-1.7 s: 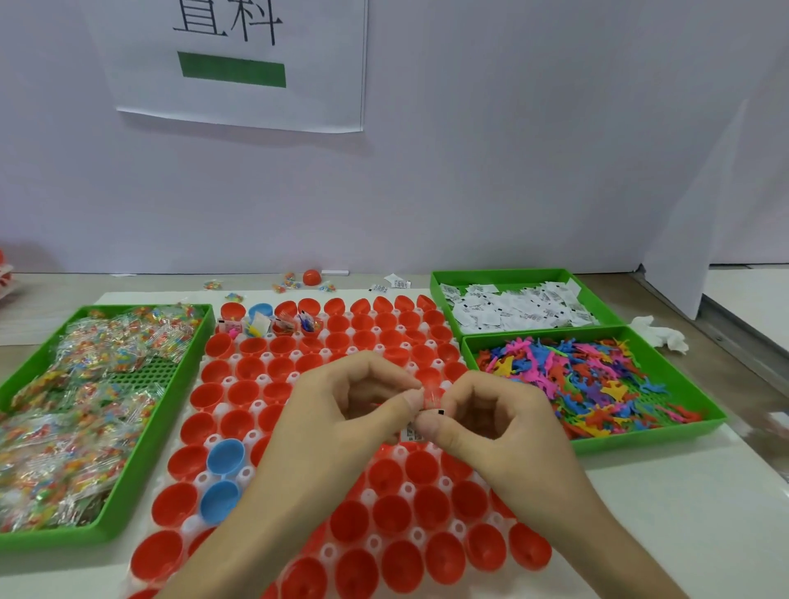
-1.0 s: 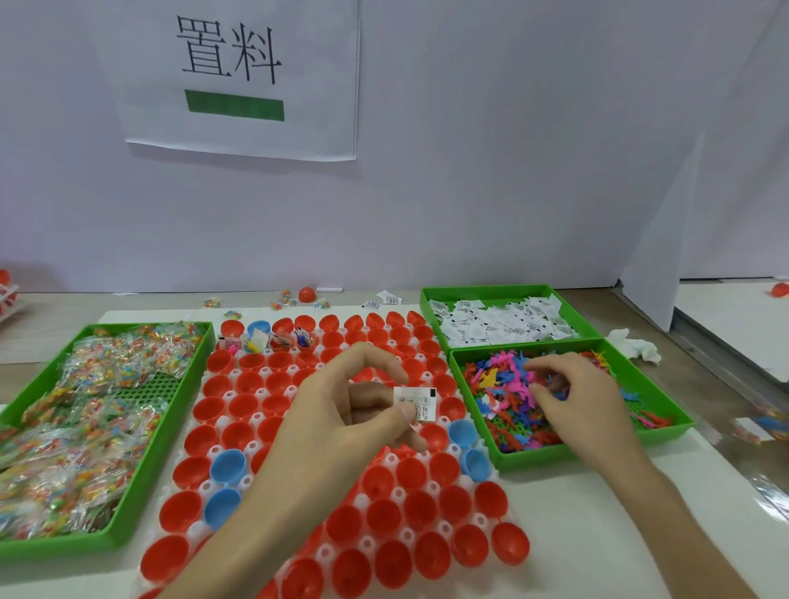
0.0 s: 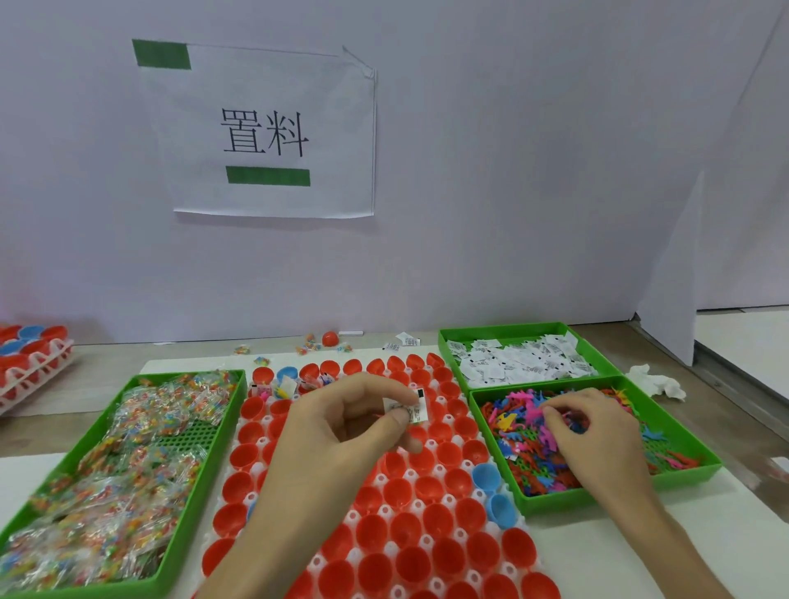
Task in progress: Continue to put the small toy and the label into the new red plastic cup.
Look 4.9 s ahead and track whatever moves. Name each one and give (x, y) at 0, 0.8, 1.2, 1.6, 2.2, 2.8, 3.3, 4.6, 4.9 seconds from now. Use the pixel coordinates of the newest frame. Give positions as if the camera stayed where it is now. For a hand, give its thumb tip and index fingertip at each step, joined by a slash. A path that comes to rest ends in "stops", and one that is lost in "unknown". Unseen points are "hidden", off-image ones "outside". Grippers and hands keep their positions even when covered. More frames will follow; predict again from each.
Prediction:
small white printed label: (409, 408) (411, 220) (458, 245) (411, 260) (409, 266) (421, 269) (370, 305) (351, 370) hidden
small pink plastic toy: hidden (528, 327) (471, 230) (427, 243) (417, 260) (427, 274) (363, 317) (351, 385) (353, 389)
left hand: (407, 411)/(425, 406) (407, 233)/(419, 208) (472, 258)/(477, 225) (436, 274)/(442, 246) (425, 280)/(419, 258) (415, 276)/(423, 272) (375, 314)/(367, 306) (182, 445)/(188, 429) (179, 470)/(188, 451)
right hand: (542, 411)/(538, 413) (534, 303)/(521, 326) (495, 218)/(476, 235) (443, 239)/(430, 266) (426, 260)/(419, 263) (436, 266)/(430, 278) (370, 304)/(372, 315) (351, 369)/(363, 361) (440, 361)/(431, 361)

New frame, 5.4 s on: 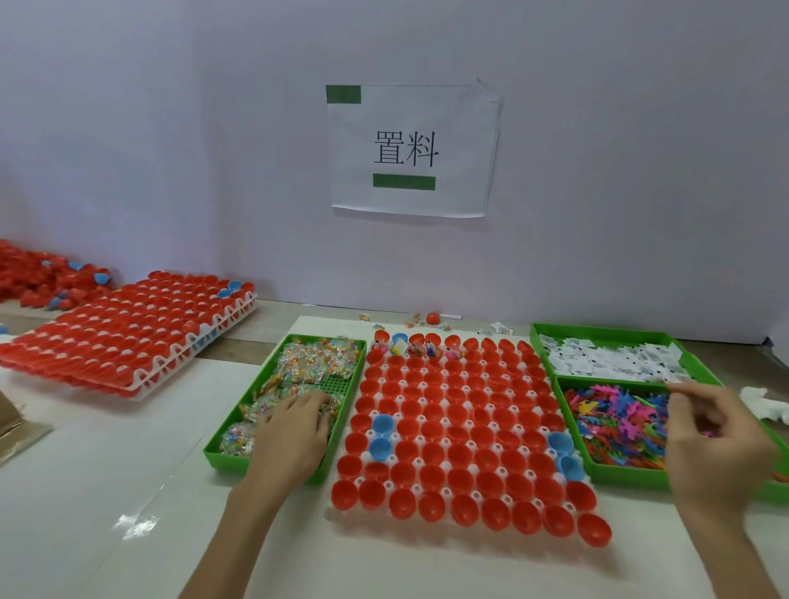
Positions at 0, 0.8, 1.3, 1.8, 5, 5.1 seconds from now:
left hand: (326, 404)/(330, 391) (332, 422)/(330, 427) (316, 417)/(320, 396) (305, 512)/(306, 503) unknown
right hand: (681, 398)/(673, 386) (638, 399)/(631, 391) (646, 396)/(638, 388) (656, 392)/(646, 384) (654, 368)/(643, 371) (659, 375)/(647, 375)

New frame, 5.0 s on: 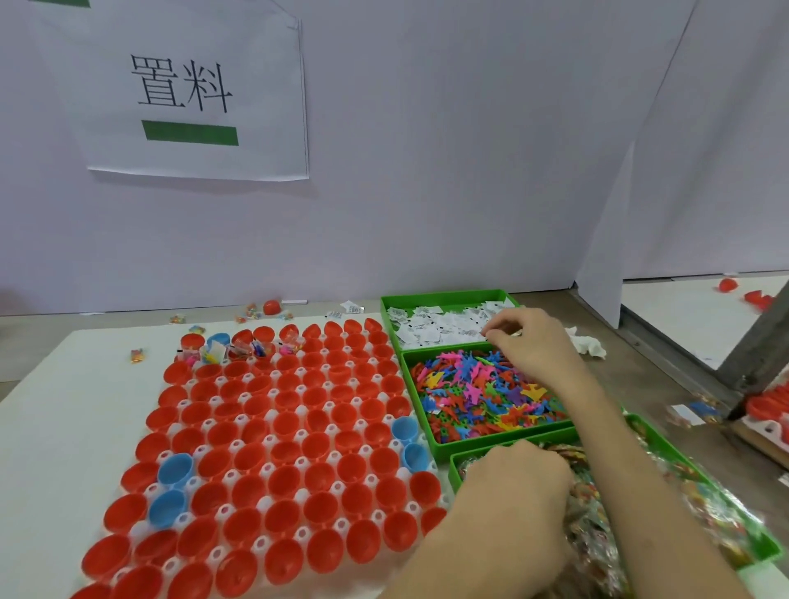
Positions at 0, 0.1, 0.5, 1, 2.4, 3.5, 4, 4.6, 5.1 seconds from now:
small white printed label: hidden hidden hidden hidden hidden hidden (501, 326) (561, 429) (509, 466)
right hand: (487, 328)/(477, 333) (492, 334)/(482, 336) (480, 346)/(481, 320) (476, 354)/(477, 338) (482, 355)/(481, 328) (489, 334)/(488, 349) (501, 321)/(495, 321) (571, 445)/(570, 432) (521, 468)/(518, 439)

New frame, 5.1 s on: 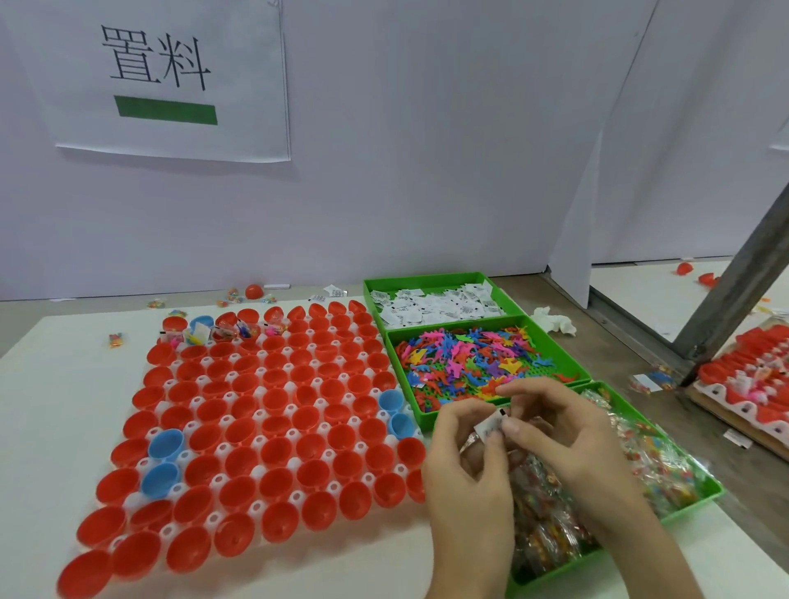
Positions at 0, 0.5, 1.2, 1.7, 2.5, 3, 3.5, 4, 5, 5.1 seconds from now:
small white printed label: (489, 425) (509, 447) (466, 391) (462, 399) (455, 385) (496, 344) hidden hidden hidden hidden
small yellow plastic toy: hidden hidden (506, 368) (453, 394) (449, 394) (502, 345) hidden hidden (296, 325) (296, 325)
left hand: (498, 426)/(504, 414) (507, 448)/(543, 435) (478, 401)/(475, 366) (458, 402)/(471, 378) (451, 404)/(436, 349) (476, 416)/(475, 368) unknown
right hand: (500, 427)/(497, 400) (489, 379)/(491, 381) (514, 381)/(519, 353) (456, 405)/(462, 379) (457, 398)/(451, 357) (514, 360)/(507, 339) unknown

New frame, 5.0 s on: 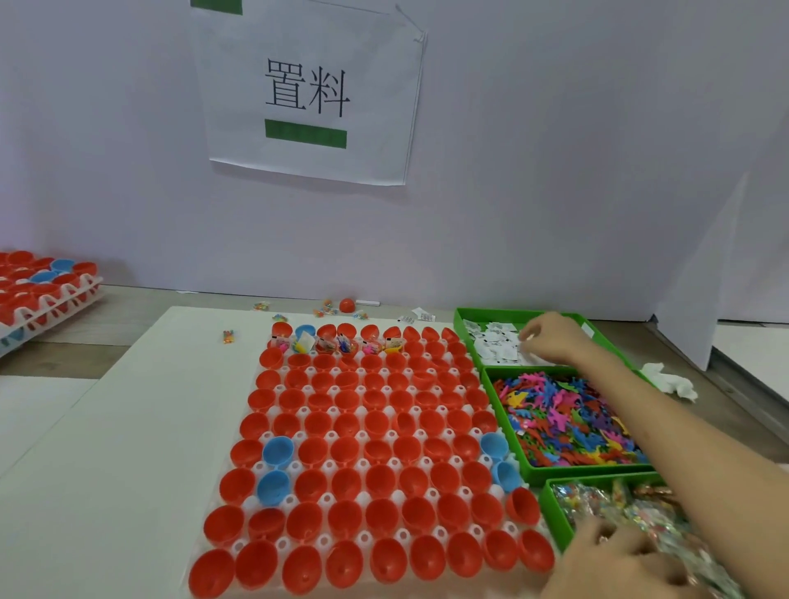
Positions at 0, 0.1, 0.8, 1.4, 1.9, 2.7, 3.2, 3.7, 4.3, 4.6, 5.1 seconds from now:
small white printed label: hidden hidden hidden (624, 342) (679, 420) (609, 494) (574, 505) (534, 487) (541, 492) (540, 493) (530, 471)
small red plastic toy: hidden hidden hidden hidden hidden hidden hidden hidden hidden (595, 401) (558, 410)

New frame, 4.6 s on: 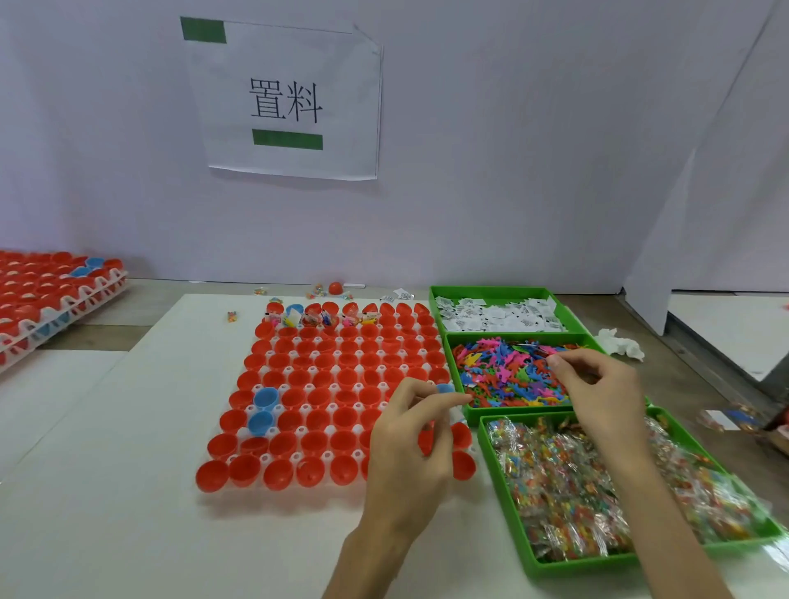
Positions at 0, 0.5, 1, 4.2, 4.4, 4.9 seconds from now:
small white printed label: (454, 414) (444, 396) (448, 400) hidden hidden hidden
small red plastic toy: (554, 363) (510, 369) (447, 384) (388, 317) stops
small white printed label: hidden hidden hidden hidden (501, 304) (543, 351)
left hand: (444, 410)/(467, 389) (441, 392)/(452, 371) (439, 391)/(452, 372) unknown
right hand: (549, 358)/(547, 356) (521, 371)/(514, 359) (463, 391)/(462, 384) unknown

